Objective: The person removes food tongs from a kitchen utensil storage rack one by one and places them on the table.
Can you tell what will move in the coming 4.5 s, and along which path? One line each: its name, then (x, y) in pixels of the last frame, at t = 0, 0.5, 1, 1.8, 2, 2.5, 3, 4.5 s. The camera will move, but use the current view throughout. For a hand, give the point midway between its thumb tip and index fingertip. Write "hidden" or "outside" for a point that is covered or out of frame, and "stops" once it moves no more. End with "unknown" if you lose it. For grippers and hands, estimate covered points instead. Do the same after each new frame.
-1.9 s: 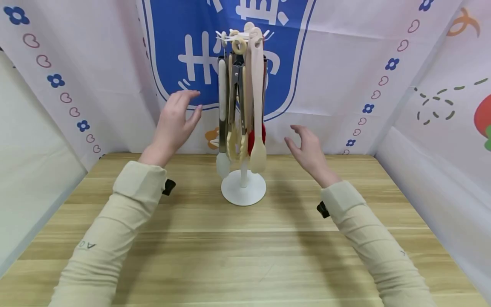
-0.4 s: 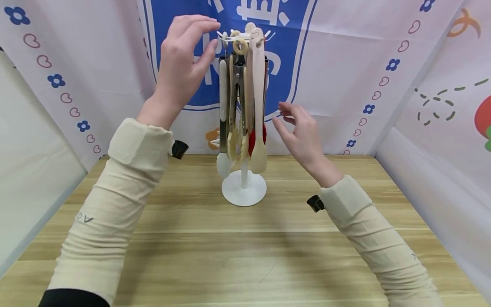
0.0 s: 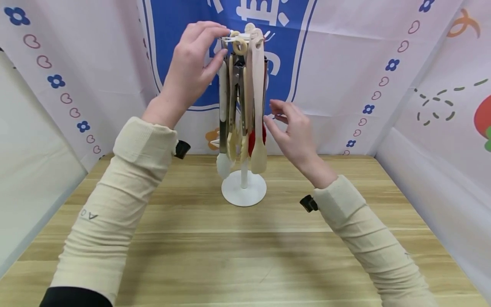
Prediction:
right hand: (261, 110) (252, 111) (251, 109) (250, 105) (248, 105) (245, 107) (243, 107) (253, 98)

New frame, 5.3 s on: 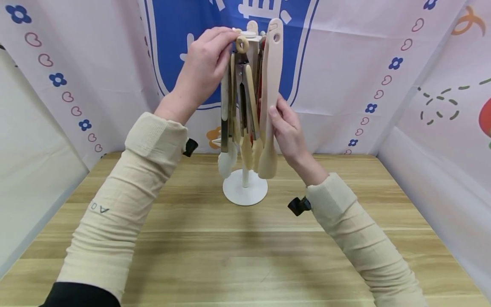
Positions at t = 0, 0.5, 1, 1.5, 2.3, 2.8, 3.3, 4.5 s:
beige plastic tongs: (272, 100) (276, 108) (281, 120) (287, 129) (299, 144) (303, 157) (307, 171) (311, 194)
right hand: (261, 99) (266, 104) (274, 114) (279, 120) (291, 131) (295, 140) (297, 153) (298, 181)

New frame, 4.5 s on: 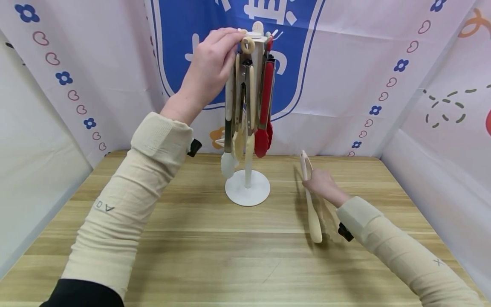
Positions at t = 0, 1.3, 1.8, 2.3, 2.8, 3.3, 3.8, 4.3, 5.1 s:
right hand: (301, 183) (299, 188) (299, 190) (298, 190) (291, 175) (285, 145) (279, 127) (277, 107) (265, 98)

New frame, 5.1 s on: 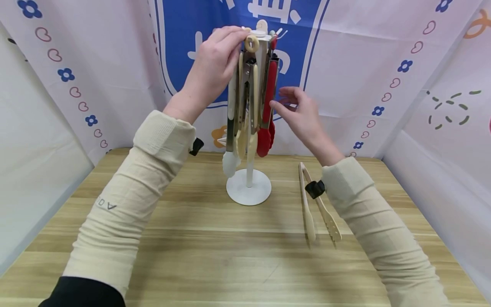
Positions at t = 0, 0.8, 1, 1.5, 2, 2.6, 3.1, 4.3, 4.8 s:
red and steel tongs: (269, 97) (269, 97) (269, 97) (271, 98) (274, 96) (278, 91) (285, 97) (301, 117) (311, 120)
right hand: (268, 97) (262, 103) (263, 104) (263, 105) (267, 102) (271, 99) (276, 104) (292, 120) (303, 122)

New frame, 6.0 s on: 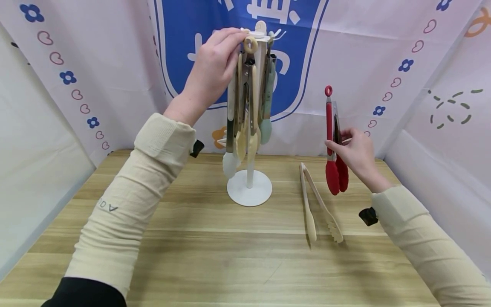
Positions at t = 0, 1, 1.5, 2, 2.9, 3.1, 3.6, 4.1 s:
red and steel tongs: (333, 141) (342, 165) (344, 177) (343, 187) (341, 198) (340, 200) stops
right hand: (326, 138) (333, 162) (333, 172) (332, 183) (329, 191) (328, 192) stops

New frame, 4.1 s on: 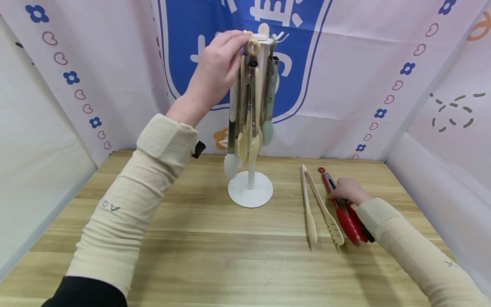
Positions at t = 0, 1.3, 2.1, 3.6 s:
right hand: (326, 195) (297, 138) (280, 115) (261, 104)

